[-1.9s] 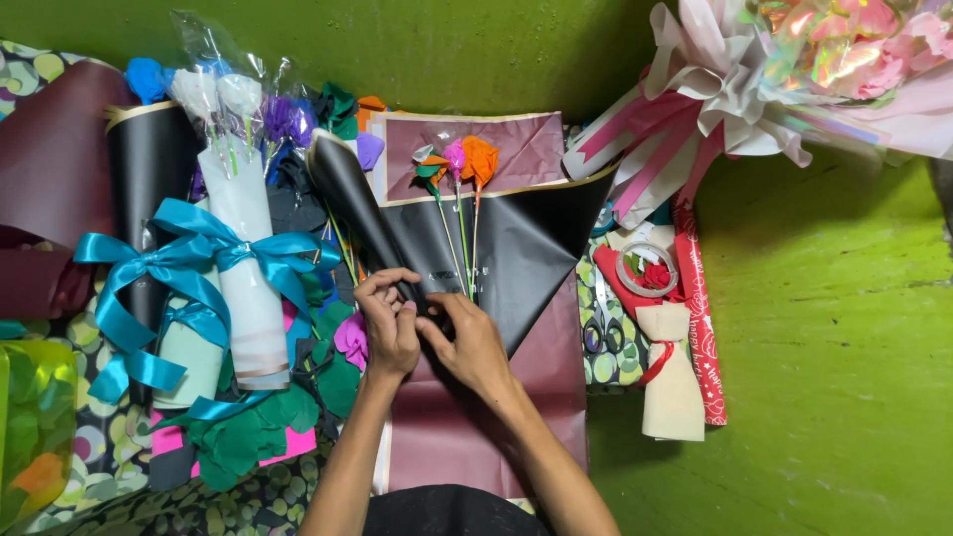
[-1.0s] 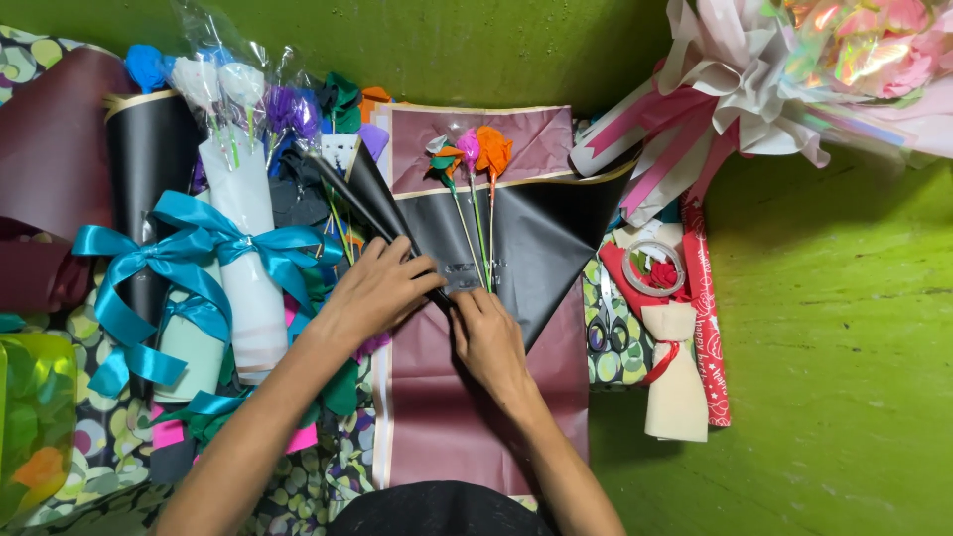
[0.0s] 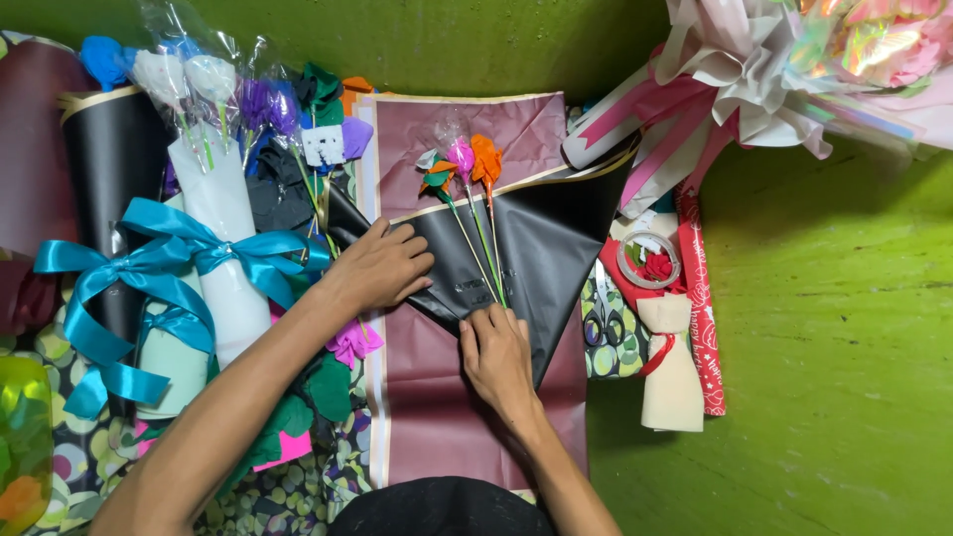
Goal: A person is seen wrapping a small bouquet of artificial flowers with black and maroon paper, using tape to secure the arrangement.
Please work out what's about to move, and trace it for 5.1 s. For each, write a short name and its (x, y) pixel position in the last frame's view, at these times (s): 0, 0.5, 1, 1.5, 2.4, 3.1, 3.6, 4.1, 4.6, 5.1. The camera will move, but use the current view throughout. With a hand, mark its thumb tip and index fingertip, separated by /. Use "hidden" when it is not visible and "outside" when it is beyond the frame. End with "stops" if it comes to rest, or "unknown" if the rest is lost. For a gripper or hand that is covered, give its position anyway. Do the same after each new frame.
left hand: (432, 281)/(418, 268) (423, 260)/(415, 250) (408, 231)/(401, 236) (457, 299)/(450, 294) (470, 280)/(446, 272) (438, 257)/(442, 257) (458, 263)/(455, 267) (431, 240)/(405, 216) (436, 237)/(414, 224) (419, 252)/(401, 226)
right hand: (464, 322)/(468, 331) (462, 326)/(462, 320) (457, 338)/(466, 324) (476, 323)/(477, 317) (487, 316)/(494, 322) (481, 316)/(483, 315) (474, 326)/(483, 319) (492, 320)/(495, 314) (479, 327)/(492, 314) (471, 329)/(480, 313)

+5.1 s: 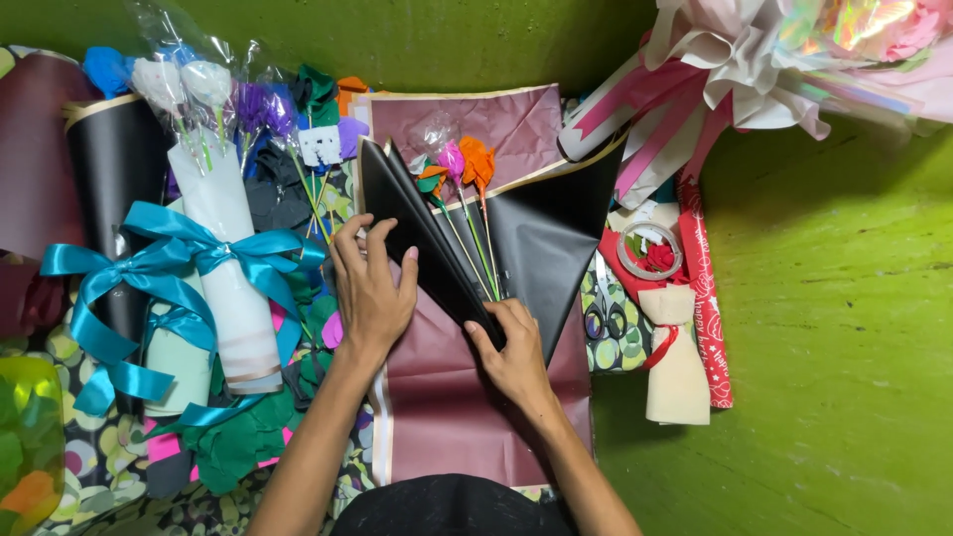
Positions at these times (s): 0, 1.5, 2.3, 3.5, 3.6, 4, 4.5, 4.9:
black gold-edged wrapping paper: (488, 256) (503, 256) (501, 256) (509, 256) stops
left hand: (414, 248)/(394, 223) (443, 310)/(430, 311) (424, 276)/(410, 269) (413, 285)/(409, 276) (408, 283)/(411, 275) (393, 288)/(396, 248) (380, 271)/(368, 222) (421, 284)/(443, 251)
right hand: (469, 325)/(479, 308) (470, 333)/(470, 330) stops

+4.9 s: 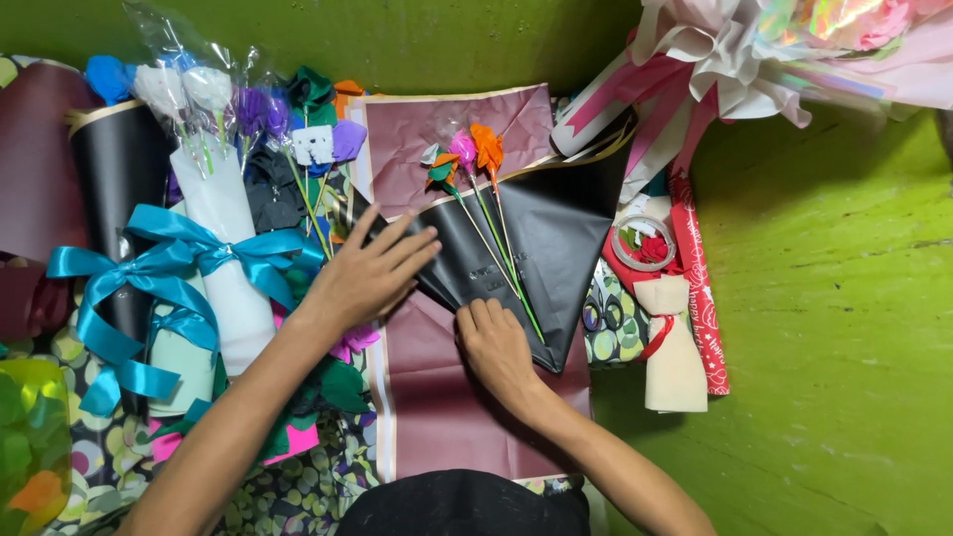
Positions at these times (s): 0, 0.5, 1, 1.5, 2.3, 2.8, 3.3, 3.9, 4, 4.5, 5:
black gold-edged wrapping paper: (506, 250) (510, 248) (515, 246) (528, 240) (528, 241) (527, 240) (529, 240) (526, 234) (529, 234) (535, 235) (535, 240)
bunch of orange, pink and green artificial flowers: (468, 162) (468, 162) (463, 157) (460, 166) (461, 168) (465, 161) (470, 159) (471, 140) (471, 140) (458, 149) (459, 165)
left hand: (417, 279)/(438, 246) (452, 273)/(458, 272) (475, 283)/(461, 274) (508, 288)/(476, 264) (517, 280)/(484, 246) (517, 271)/(465, 239) (524, 271)/(492, 251) (517, 281)/(490, 242) (515, 282)/(491, 245) (515, 291)/(490, 247) (521, 290)/(499, 252)
right hand: (461, 323)/(469, 321) (467, 321)/(474, 320) (490, 314)/(489, 313) (536, 296)/(528, 282) (547, 284)/(546, 277) (539, 280)/(536, 275) (532, 290)/(544, 277) (530, 292)/(526, 274) (529, 295)/(524, 274) (531, 301)/(524, 281) (557, 296)/(557, 278)

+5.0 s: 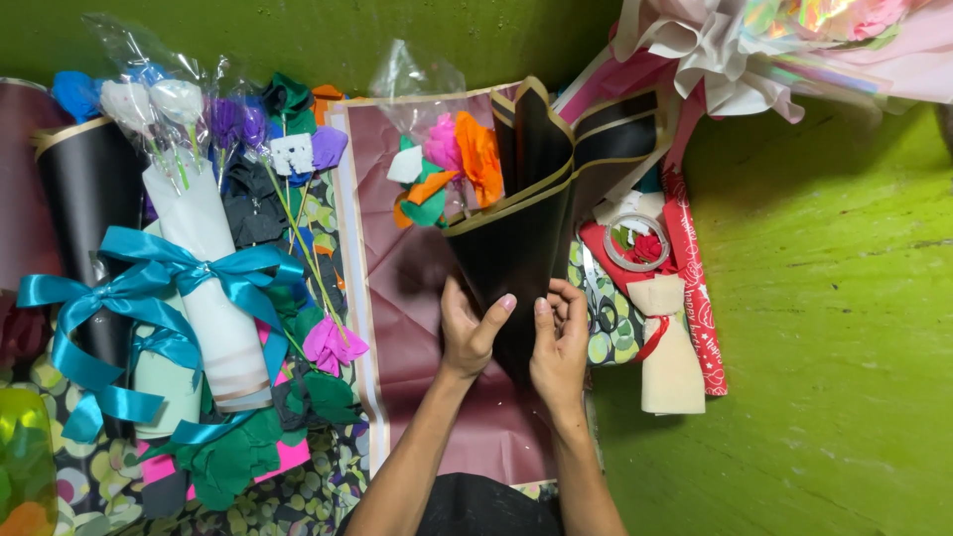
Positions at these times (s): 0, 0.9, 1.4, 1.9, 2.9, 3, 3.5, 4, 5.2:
black gold-edged wrapping paper: (524, 246) (520, 235) (488, 215) (437, 204) (439, 193) (436, 194) (442, 240) (450, 236) (448, 233)
bunch of orange, pink and green artificial flowers: (445, 168) (431, 142) (386, 102) (282, 91) (279, 91) (282, 93) (358, 138) (368, 148) (341, 241)
left hand: (511, 298)/(487, 260) (511, 281)/(482, 243) (478, 253)/(446, 219) (419, 248)/(397, 226) (446, 233)/(367, 221) (441, 233)/(358, 224) (437, 267)/(374, 229) (466, 259)/(453, 258) (502, 261)/(499, 251)
right hand: (549, 302)/(549, 283) (516, 297)/(516, 283) (513, 316)/(562, 308) (432, 338)/(440, 323) (461, 306)/(462, 285) (459, 308)/(468, 292) (482, 285)/(493, 280) (489, 282)/(499, 267) (518, 245)/(518, 250)

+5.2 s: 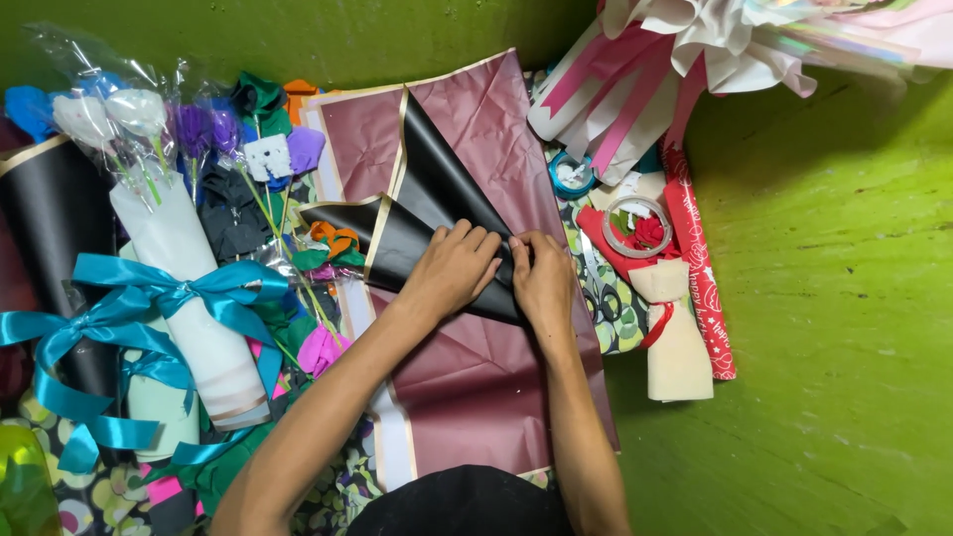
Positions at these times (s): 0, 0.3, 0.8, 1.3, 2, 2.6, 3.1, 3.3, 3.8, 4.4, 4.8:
black gold-edged wrapping paper: (439, 231) (441, 235) (438, 238) (437, 237) (437, 238) (439, 241) (443, 250) (444, 250) (449, 254) stops
bunch of orange, pink and green artificial flowers: (328, 247) (331, 249) (331, 240) (329, 238) (328, 236) (329, 224) stops
left hand: (497, 258)/(493, 246) (492, 254)/(494, 239) (494, 248)/(501, 220) (489, 244)/(497, 214) (479, 245)/(489, 220) (478, 249)/(483, 220) (465, 231)/(478, 200) (465, 226)/(474, 200) (456, 211)/(454, 199) (473, 216)/(467, 200) (467, 215)/(475, 182)
right hand: (513, 239)/(514, 243) (514, 251)/(517, 245) (512, 253)/(516, 247) (502, 241)/(510, 232) (493, 213)/(500, 205) (494, 220)/(493, 206) (491, 245)/(492, 229) (494, 242)/(489, 239) (504, 271)/(488, 246) (498, 253)/(502, 247) (493, 252)/(502, 249)

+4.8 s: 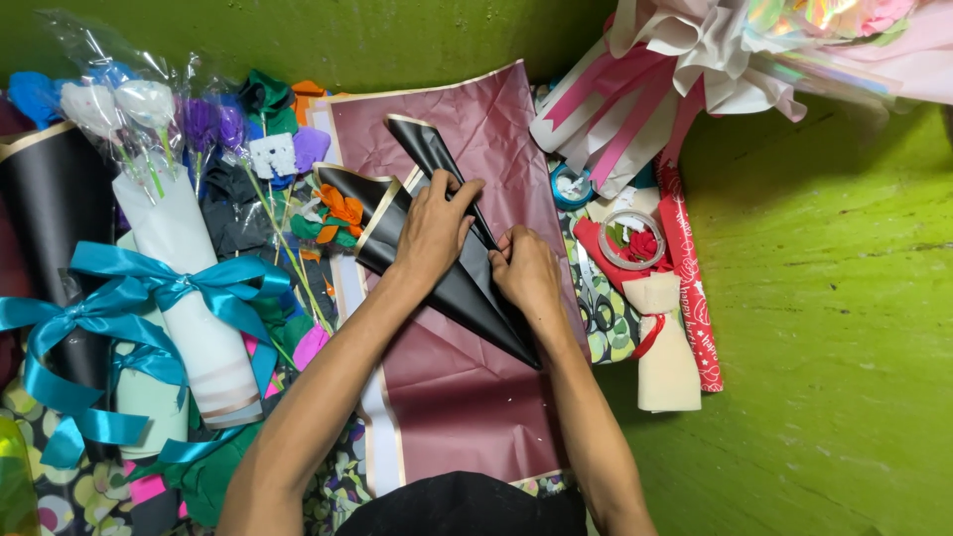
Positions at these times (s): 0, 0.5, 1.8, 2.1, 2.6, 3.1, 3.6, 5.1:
bunch of orange, pink and green artificial flowers: (331, 217) (334, 217) (338, 234) (340, 234) (341, 238) (338, 230) (337, 229) (341, 206)
left hand: (469, 218)/(478, 186) (472, 219)/(467, 210) (473, 221)/(453, 202) (473, 221)/(453, 202) (473, 222)/(453, 204) (472, 220)/(453, 202) (472, 220)/(454, 202) (463, 178)/(449, 191)
right hand: (493, 256)/(502, 253) (491, 259)/(493, 261) (514, 285)/(502, 268) (521, 281)/(526, 275) (530, 290)/(534, 283) (525, 298)/(528, 287) (526, 304)/(526, 291) (483, 274)/(492, 262)

